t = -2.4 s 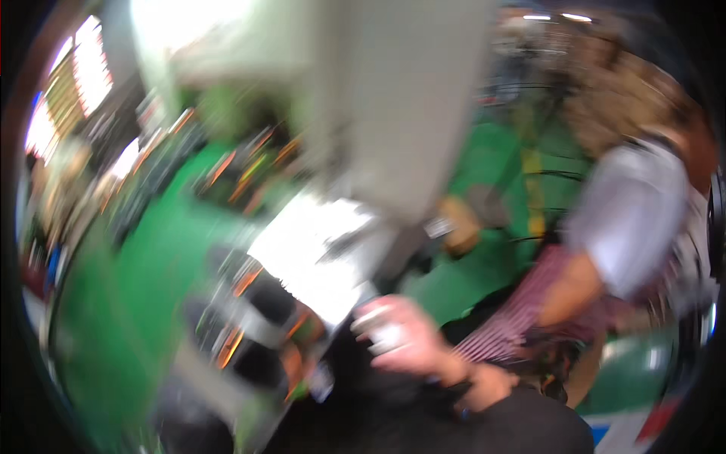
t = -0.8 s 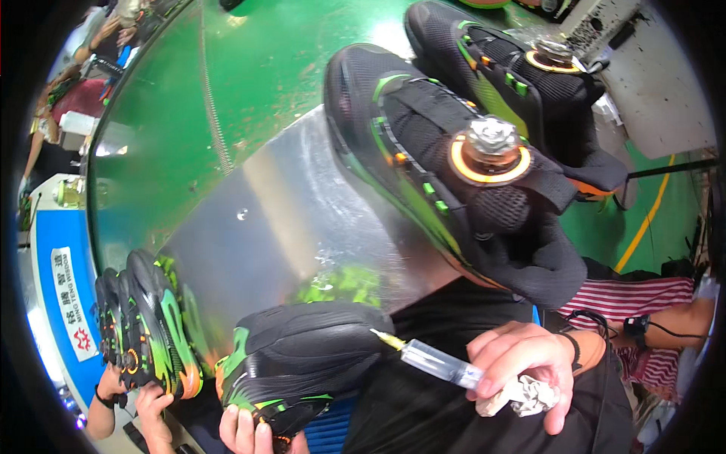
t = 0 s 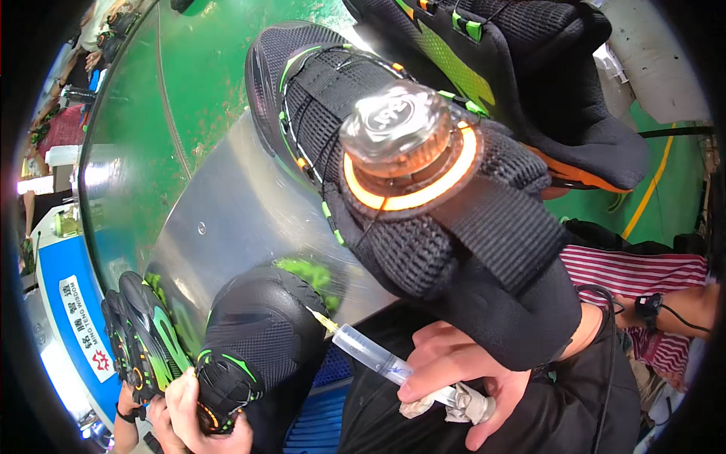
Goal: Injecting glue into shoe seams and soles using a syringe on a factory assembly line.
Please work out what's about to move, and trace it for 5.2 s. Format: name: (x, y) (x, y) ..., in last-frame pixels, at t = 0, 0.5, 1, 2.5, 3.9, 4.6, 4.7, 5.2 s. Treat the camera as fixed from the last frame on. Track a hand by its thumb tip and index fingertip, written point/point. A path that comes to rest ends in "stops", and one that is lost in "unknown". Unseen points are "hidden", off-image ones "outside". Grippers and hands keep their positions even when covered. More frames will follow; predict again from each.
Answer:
clear glue syringe with yellow needle: (374, 356) (372, 363) (496, 382) (631, 223) (627, 231) (608, 208) (603, 198) (608, 200)
black, green and orange sneaker: (259, 346) (256, 337) (217, 327) outside stops
black, green and orange sneaker: (403, 193) (403, 193) (403, 193) (364, 134) (255, 275) (160, 305) (191, 284) (176, 259)
black, green and orange sneaker: (522, 85) (522, 85) (522, 85) (522, 85) (522, 85) (522, 85) (522, 85) (489, 71)
left hand: (228, 408)/(194, 378) (225, 410)/(189, 368) (213, 393)/(157, 348) (395, 267)/(486, 185) (189, 291)/(150, 232) (173, 359)/(104, 310) (184, 338)/(147, 281) (450, 76)/(525, 49)
right hand: (468, 446)/(395, 393) (439, 448)/(394, 410) outside/(512, 450) (590, 359)/(633, 261) (588, 366)/(628, 259) (576, 338)/(610, 244) (572, 329)/(605, 238) (587, 319)/(623, 235)

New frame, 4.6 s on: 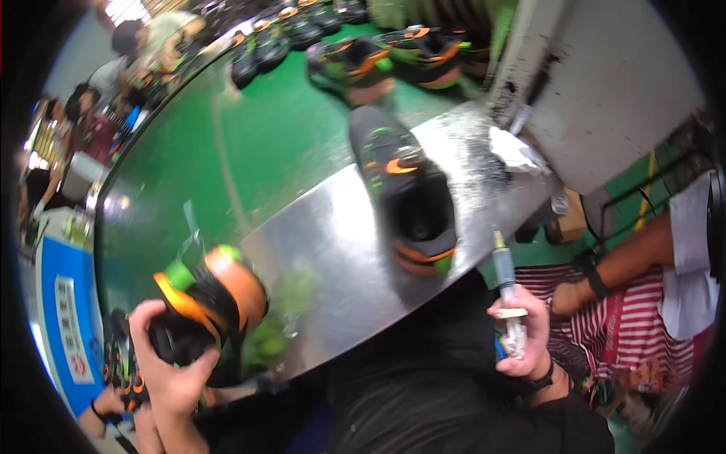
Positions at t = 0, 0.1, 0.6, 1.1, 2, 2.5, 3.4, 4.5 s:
clear glue syringe with yellow needle: (505, 278) (501, 272) (511, 273) (506, 274) (484, 262) (486, 255) (435, 322) (406, 317)
black, green and orange sneaker: (210, 316) (229, 311) (228, 294) stops
black, green and orange sneaker: (403, 191) (403, 191) (426, 204) (374, 294) (366, 315) (369, 300) (364, 312) (351, 308)
left hand: (205, 353)/(165, 306) (210, 347)/(200, 300) (383, 219)/(428, 196) (353, 362)/(376, 349) (370, 380)/(383, 366) (373, 363)/(391, 342) (378, 380)/(395, 373) (387, 382)/(397, 371)
right hand: (493, 370)/(508, 301) (487, 363)/(502, 298) (498, 355)/(518, 294) (497, 359)/(509, 296) (489, 343)/(490, 274) (494, 337)/(495, 267) (549, 373)/(466, 335) (511, 378)/(429, 333)

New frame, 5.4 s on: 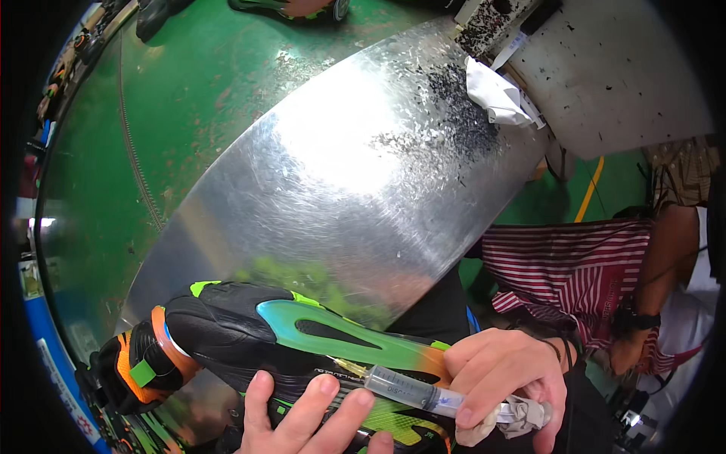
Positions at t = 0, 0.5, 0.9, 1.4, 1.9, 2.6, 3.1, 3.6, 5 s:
clear glue syringe with yellow needle: (413, 393) (413, 403) (441, 392) (456, 392) (554, 306) (527, 261) (496, 252) (475, 275) (447, 294)
black, green and orange sneaker: (143, 365) (143, 365) (143, 365) (143, 365) (143, 365) (143, 365) (143, 365) (152, 361) (191, 419)
black, green and orange sneaker: (312, 361) (309, 368) (322, 365) (325, 369) (340, 368) (328, 333) (239, 24) (264, 3) (264, 3)
left hand: (362, 440)/(379, 441) (353, 445)/(372, 447) (363, 442)/(383, 440) (359, 438)/(381, 433) (370, 441)/(391, 431) outside (202, 37)/outside (182, 415)/(106, 355) (252, 450)/(263, 453)
right hand: outside/(457, 424) outside/(456, 433) (567, 447)/(483, 418) (578, 442)/(496, 414) (593, 418)/(586, 342) (540, 373)/(536, 281) (531, 361)/(508, 275) (510, 382)/(493, 295) (481, 405)/(470, 307)

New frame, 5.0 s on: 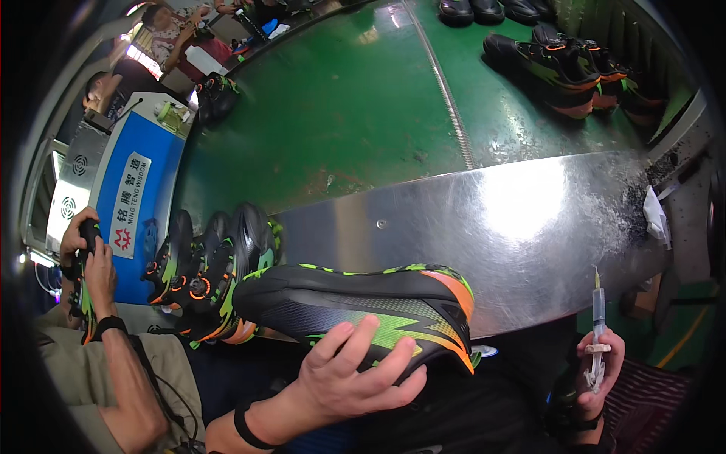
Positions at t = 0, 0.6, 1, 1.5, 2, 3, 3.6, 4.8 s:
clear glue syringe with yellow needle: (598, 314) (593, 323) (596, 319) (593, 310) (598, 306) (594, 292) (598, 289) (610, 297)
black, green and orange sneaker: (357, 312) (397, 269) (404, 277) (395, 275) (459, 78) (488, 100) (493, 119) (550, 67)
black, green and orange sneaker: (244, 263) (244, 263) (244, 263) (244, 263) hidden hidden hidden (417, 293)
left hand: (395, 368)/(418, 372) (380, 284)/(337, 228) (382, 271)/(344, 224) (372, 270)/(337, 225) (457, 84)/(455, 29) (494, 80)/(533, 57) (537, 83)/(520, 69) (407, 322)/(450, 296)
right hand: (578, 407)/(600, 335) (563, 413)/(594, 344) (566, 409)/(596, 342) (568, 399)/(594, 331) (575, 389)/(598, 327) (590, 377)/(598, 313) (591, 380)/(603, 314) (580, 372)/(611, 306)

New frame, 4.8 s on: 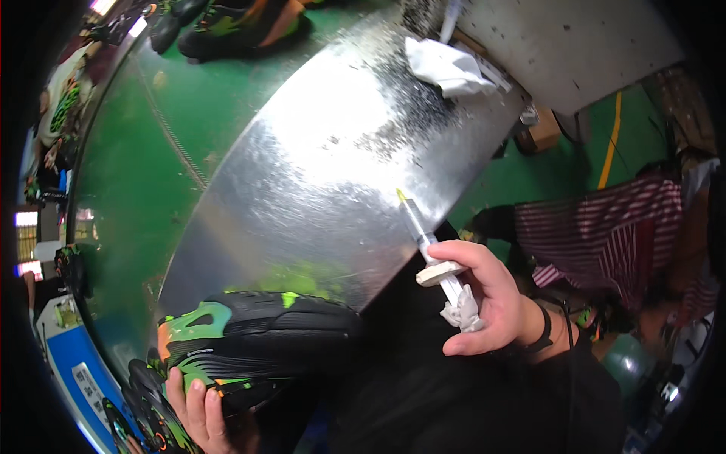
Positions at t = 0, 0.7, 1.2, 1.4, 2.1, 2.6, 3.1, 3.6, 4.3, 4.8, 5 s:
clear glue syringe with yellow needle: (422, 235) (442, 287) (407, 371) (393, 368) (407, 377) (451, 363) (477, 220) (457, 203) (417, 176) (410, 254) (367, 305)
black, green and orange sneaker: (259, 343) (256, 332) (253, 342) (252, 347) (253, 344) (259, 331) (231, 289) (191, 81) (238, 41) stops
left hand: (227, 405)/(215, 384) (226, 401)/(194, 359) (227, 403)/(197, 374) (230, 406)/(199, 377) (227, 407)/(187, 378) (229, 404)/(198, 366) (192, 368)/(151, 311) (169, 83)/(161, 82) (105, 269)/(89, 233) outside outside
right hand: (441, 350)/(430, 248) (492, 399)/(466, 323) (521, 442)/(444, 402) (507, 450)/(433, 397) outside/(444, 419) (526, 453)/(490, 408) (490, 357)/(491, 259) (488, 333)/(475, 234) (438, 247)/(423, 209) (483, 352)/(449, 257) (446, 420)/(399, 288)

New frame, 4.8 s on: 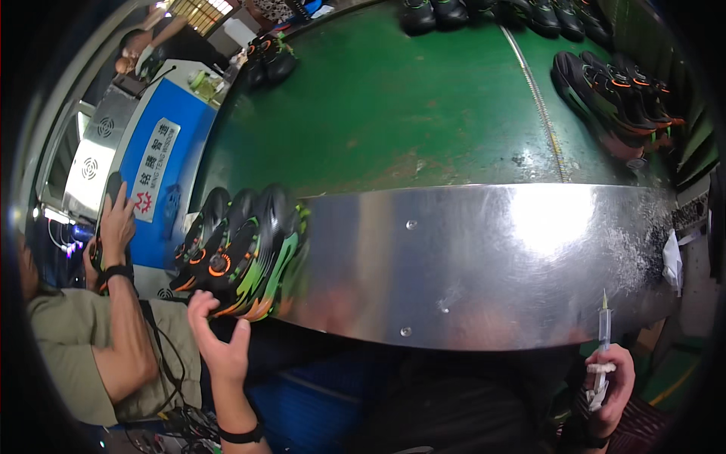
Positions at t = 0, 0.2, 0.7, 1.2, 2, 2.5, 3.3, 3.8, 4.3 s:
clear glue syringe with yellow needle: (604, 334) (566, 342) (569, 352) (584, 332) (565, 349) (543, 325) (546, 336) (589, 343) (599, 357)
black, green and orange sneaker: (263, 255) (263, 255) (257, 257) (383, 307) (391, 325) (393, 329) (393, 326) (358, 275) (423, 246)
left hand: (238, 324)/(215, 304) (230, 322)/(207, 297) (236, 287)/(215, 251) (344, 378)/(343, 327) (366, 387)/(399, 335) (361, 390)/(393, 336) (366, 389)/(399, 335) (342, 343)/(309, 272) (408, 261)/(401, 206)
right hand: (601, 407)/(606, 352) (540, 445)/(574, 348) (544, 440)/(574, 363) (538, 422)/(583, 351) (594, 442)/(581, 375) (596, 416)/(558, 346) (583, 430)/(567, 358) (562, 453)/(602, 369) (562, 448)/(597, 374)

